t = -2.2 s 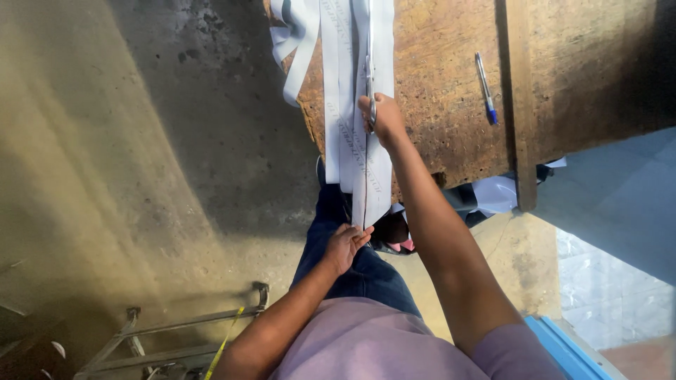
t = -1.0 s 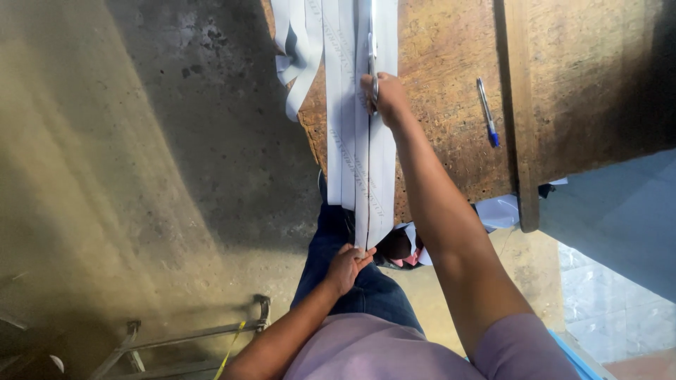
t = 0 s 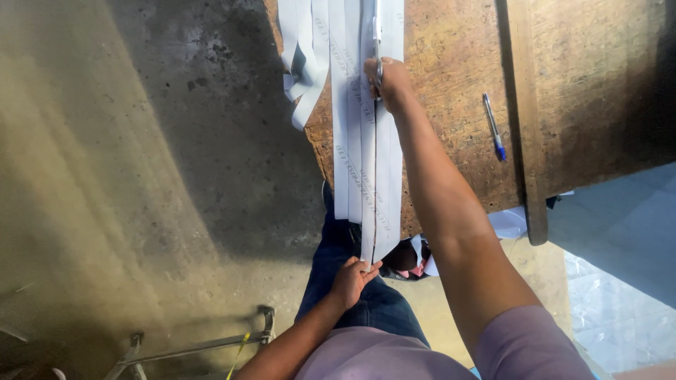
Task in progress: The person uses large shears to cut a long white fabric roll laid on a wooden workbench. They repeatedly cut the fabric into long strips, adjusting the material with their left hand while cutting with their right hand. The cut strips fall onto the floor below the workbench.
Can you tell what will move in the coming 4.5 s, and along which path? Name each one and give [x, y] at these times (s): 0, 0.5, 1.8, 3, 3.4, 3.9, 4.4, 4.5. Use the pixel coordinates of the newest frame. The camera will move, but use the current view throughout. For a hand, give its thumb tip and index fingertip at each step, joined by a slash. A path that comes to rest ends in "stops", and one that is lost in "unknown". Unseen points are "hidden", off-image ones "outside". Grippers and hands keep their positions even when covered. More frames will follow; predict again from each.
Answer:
large metal shears: [378, 37] [386, 108] [418, 327] [400, 297] [398, 298] [397, 285] stops
long white fabric sheet: [363, 116] [364, 136] [373, 205] stops
left hand: [367, 263]/[364, 266] [374, 257]/[370, 250] [387, 251]/[379, 249] [396, 255]/[387, 251] stops
right hand: [368, 71]/[374, 74] [381, 134]/[386, 148] [420, 368]/[415, 362] [392, 324]/[394, 324] [392, 324]/[395, 326] [389, 311]/[392, 311] stops

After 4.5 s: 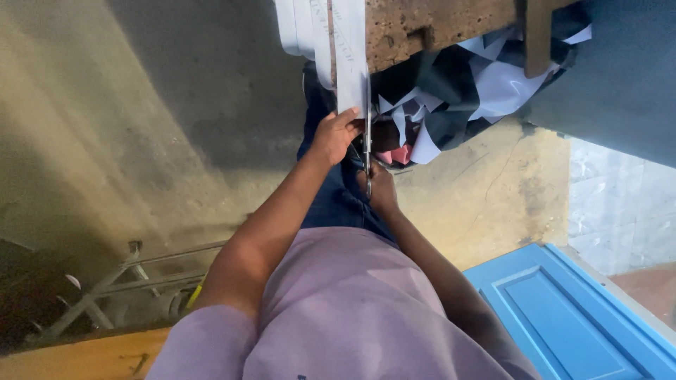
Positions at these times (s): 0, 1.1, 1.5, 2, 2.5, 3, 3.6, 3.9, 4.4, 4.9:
large metal shears: [367, 144] [366, 130] [366, 130] [367, 133] [365, 132] [371, 158] [360, 161] [359, 160] [359, 163] [356, 156]
left hand: [362, 108]/[356, 104] [361, 109]/[356, 104] [361, 110]/[355, 103] [360, 110]/[355, 104] [361, 110]/[356, 104] [344, 103]/[346, 107] [352, 107]/[346, 114] stops
right hand: [358, 171]/[362, 175] [353, 159]/[357, 164] [353, 159]/[359, 166] [356, 162]/[360, 165] [353, 159]/[358, 166] [360, 189]/[363, 189] [350, 193]/[353, 193] [347, 190]/[351, 191] [350, 190]/[355, 196] [349, 183]/[355, 189]

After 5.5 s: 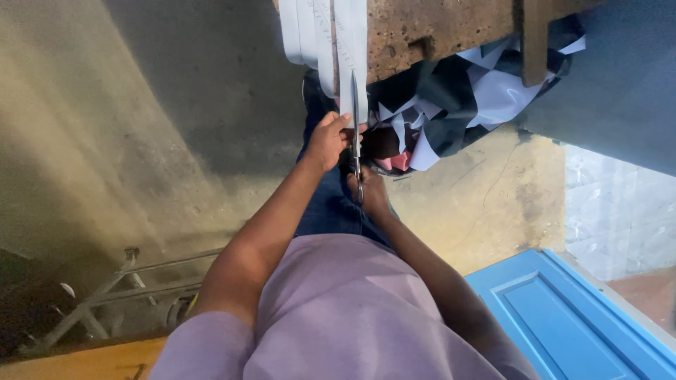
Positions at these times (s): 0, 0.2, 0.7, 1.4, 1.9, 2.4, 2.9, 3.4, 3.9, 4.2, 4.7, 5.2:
large metal shears: [356, 149] [356, 151] [355, 125] [353, 101] [349, 69] [350, 54] [347, 32] outside outside outside outside outside
long white fabric sheet: [338, 50] [339, 49] [338, 48] [329, 35] [328, 32] [325, 22] [325, 11] outside outside outside outside outside
left hand: [352, 113]/[345, 120] [351, 112]/[343, 119] [346, 117]/[341, 123] [344, 119]/[339, 126] [341, 124]/[336, 126] [341, 123]/[334, 128] [338, 125]/[332, 127] [336, 124]/[332, 127] [334, 126]/[331, 129] [326, 125]/[325, 126] outside [346, 39]/[342, 6]
right hand: [348, 173]/[354, 180] [347, 173]/[353, 180] [344, 153]/[350, 160] [337, 126]/[343, 133] [336, 100]/[343, 111] [337, 87]/[343, 92] [334, 69]/[339, 78] [334, 35]/[339, 42] [337, 17]/[343, 21] [336, 17]/[342, 21] [334, 19]/[339, 26] outside/[340, 6]

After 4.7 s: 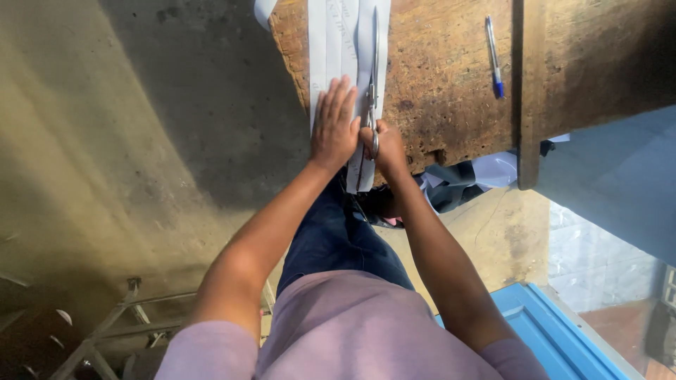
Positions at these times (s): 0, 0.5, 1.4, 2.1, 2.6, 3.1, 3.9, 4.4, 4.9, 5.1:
large metal shears: [373, 97] [376, 74] [373, 76] [375, 56] [376, 45] [377, 37] [379, 11] outside outside outside
long white fabric sheet: [349, 65] [345, 59] [344, 44] [344, 40] [344, 33] [343, 27] [343, 21] [344, 17] [344, 12] [343, 11]
left hand: [358, 120]/[355, 93] [371, 147]/[369, 121] [371, 147]/[367, 129] [372, 146]/[372, 120] stops
right hand: [362, 132]/[365, 136] [363, 112]/[366, 115] [361, 112]/[364, 118] [363, 97]/[367, 102] [364, 88]/[367, 91] [363, 76]/[369, 82] [366, 54]/[371, 58] [367, 31]/[373, 34] [367, 31]/[375, 34] [366, 10]/[374, 14]

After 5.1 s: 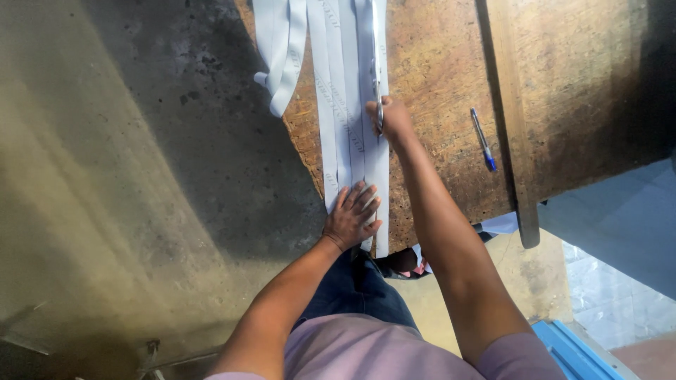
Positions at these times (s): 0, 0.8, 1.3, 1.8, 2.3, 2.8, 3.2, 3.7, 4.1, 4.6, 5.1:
large metal shears: [377, 73] [376, 70] [382, 65] [378, 71] [385, 71] [353, 121] [306, 142] [286, 116] [288, 118] [286, 117] [281, 91]
long white fabric sheet: [345, 110] [346, 104] [350, 109] [346, 85] [347, 53] [329, 38] [331, 40] [327, 40] [325, 38] stops
left hand: [381, 219]/[381, 199] [380, 218]/[380, 200] [379, 222]/[378, 203] [271, 119]/[254, 98] [299, 104]/[290, 101] [283, 109]/[285, 115] [286, 112]/[288, 118] stops
right hand: [365, 108]/[372, 110] [368, 105]/[374, 108] [368, 102]/[378, 108] [369, 106]/[378, 117] [371, 104]/[380, 110] [349, 152]/[352, 159] [310, 178]/[320, 189] [271, 142]/[279, 154] [277, 144]/[285, 157] [275, 144]/[285, 157] [269, 120]/[279, 133]

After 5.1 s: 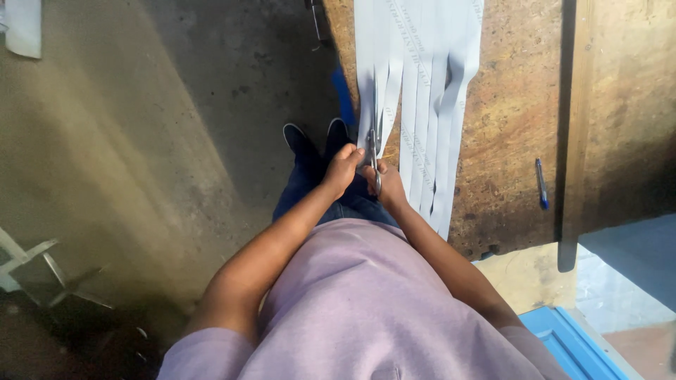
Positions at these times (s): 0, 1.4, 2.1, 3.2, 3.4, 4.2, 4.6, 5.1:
large metal shears: [373, 142] [376, 90] [375, 59] outside outside [374, 8] outside outside
long white fabric sheet: [417, 93] [418, 80] [419, 72] [423, 55] [424, 52] [417, 14] outside outside
left hand: [363, 150]/[363, 155] [361, 156]/[363, 160] [363, 155]/[364, 159] [360, 158]/[358, 163] [360, 158]/[358, 162] [359, 86]/[358, 92] [364, 91]/[362, 97] [360, 95]/[361, 97]
right hand: [361, 169]/[368, 178] [368, 124]/[372, 128] [366, 97]/[371, 102] [367, 40]/[370, 47] [365, 40]/[369, 47] [363, 47]/[366, 53] [366, 20]/[370, 28] [363, 9]/[370, 18]

